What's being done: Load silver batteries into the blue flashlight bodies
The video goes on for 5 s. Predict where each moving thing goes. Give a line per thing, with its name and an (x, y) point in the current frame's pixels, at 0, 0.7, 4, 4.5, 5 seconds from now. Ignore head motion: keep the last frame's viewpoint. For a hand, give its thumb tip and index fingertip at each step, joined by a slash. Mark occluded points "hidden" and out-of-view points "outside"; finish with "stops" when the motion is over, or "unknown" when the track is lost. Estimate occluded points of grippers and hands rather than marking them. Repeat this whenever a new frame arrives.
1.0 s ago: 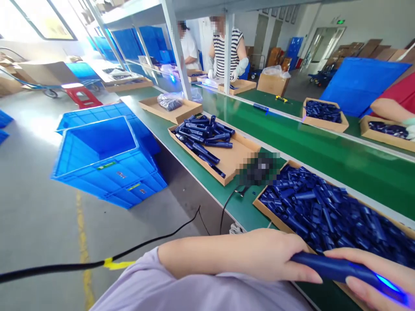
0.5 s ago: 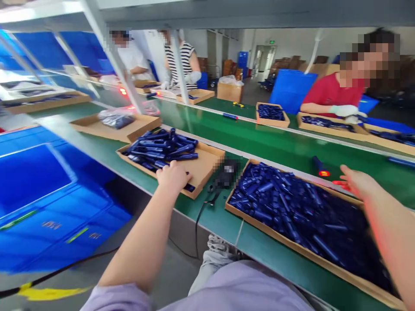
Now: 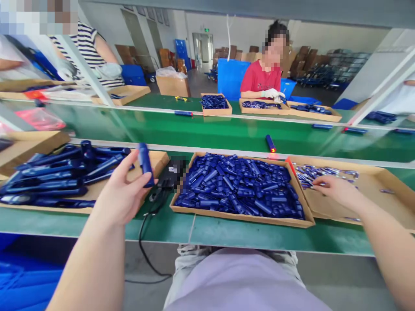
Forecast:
blue flashlight body: (150, 214) (269, 223) hidden hidden (260, 219)
right hand: (315, 182)/(314, 183) (309, 206)/(305, 193) unknown

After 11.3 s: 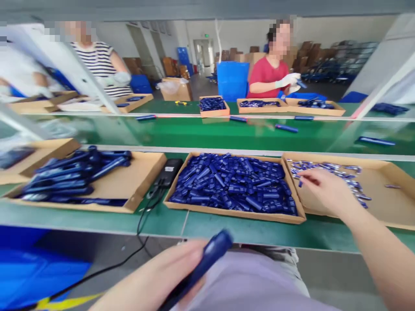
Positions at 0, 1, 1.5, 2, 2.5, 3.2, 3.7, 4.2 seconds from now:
blue flashlight body: hidden (236, 189) (241, 204) (253, 208) (249, 217) (254, 218) (237, 215) (241, 219)
silver battery: (301, 181) (265, 203) (240, 217) (243, 220) (247, 223) (240, 225) (234, 227) hidden
silver battery: hidden hidden hidden hidden hidden (258, 221) (239, 227) hidden
right hand: (303, 181)/(298, 179) (243, 235)/(238, 209) (319, 185)/(318, 185) (261, 223)/(259, 225) (337, 193)/(335, 193) (264, 226)/(255, 219) (276, 192)/(273, 192) (281, 190)/(275, 186)

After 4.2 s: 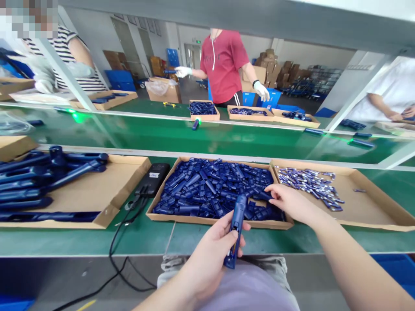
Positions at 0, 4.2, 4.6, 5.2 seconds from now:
blue flashlight body: (235, 231) (312, 142) stops
blue flashlight body: hidden hidden (184, 189) (244, 247)
silver battery: hidden hidden (274, 185) (263, 212)
right hand: (272, 198)/(266, 193) (282, 180)/(280, 173) (278, 182)/(272, 180) (272, 217)/(266, 212)

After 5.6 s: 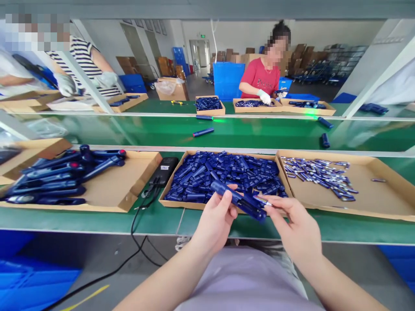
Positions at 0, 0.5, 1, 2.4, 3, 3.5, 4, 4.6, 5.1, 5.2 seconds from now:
blue flashlight body: (239, 200) (234, 207) hidden (252, 196) (245, 198) (250, 203) (249, 207) (253, 205) (253, 209) (250, 207)
silver battery: (264, 202) (238, 218) hidden (255, 202) hidden hidden hidden hidden hidden hidden
silver battery: hidden hidden hidden hidden (282, 179) (251, 209) (246, 211) (251, 216) (263, 209) (276, 201)
right hand: (270, 207)/(268, 205) (245, 224)/(242, 222) (249, 226)/(238, 200) (284, 183)/(279, 186) (282, 179)/(279, 175) (257, 209)/(248, 205) (280, 204)/(271, 198) (253, 223)/(254, 217) (269, 201)/(261, 205) (277, 195)/(269, 198)

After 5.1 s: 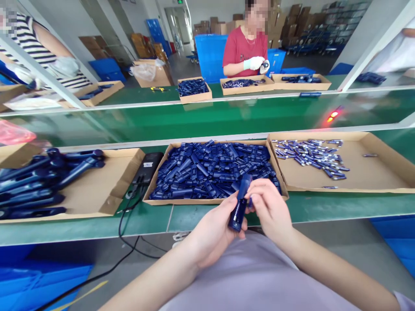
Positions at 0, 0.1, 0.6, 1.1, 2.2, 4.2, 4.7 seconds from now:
blue flashlight body: (240, 202) (237, 200) (236, 198) (239, 201) (225, 197) hidden (255, 128)
silver battery: (250, 202) (263, 193) (250, 203) (236, 213) (223, 210) hidden hidden
left hand: (236, 196)/(248, 197) (235, 199)/(245, 192) (234, 204)/(242, 190) (233, 204)/(241, 192) (223, 196)/(229, 200) (89, 186)/(96, 183) unknown
right hand: (255, 194)/(248, 198) (264, 186)/(256, 190) (244, 209)/(231, 208) (239, 212)/(238, 204) (246, 184)/(245, 184) unknown

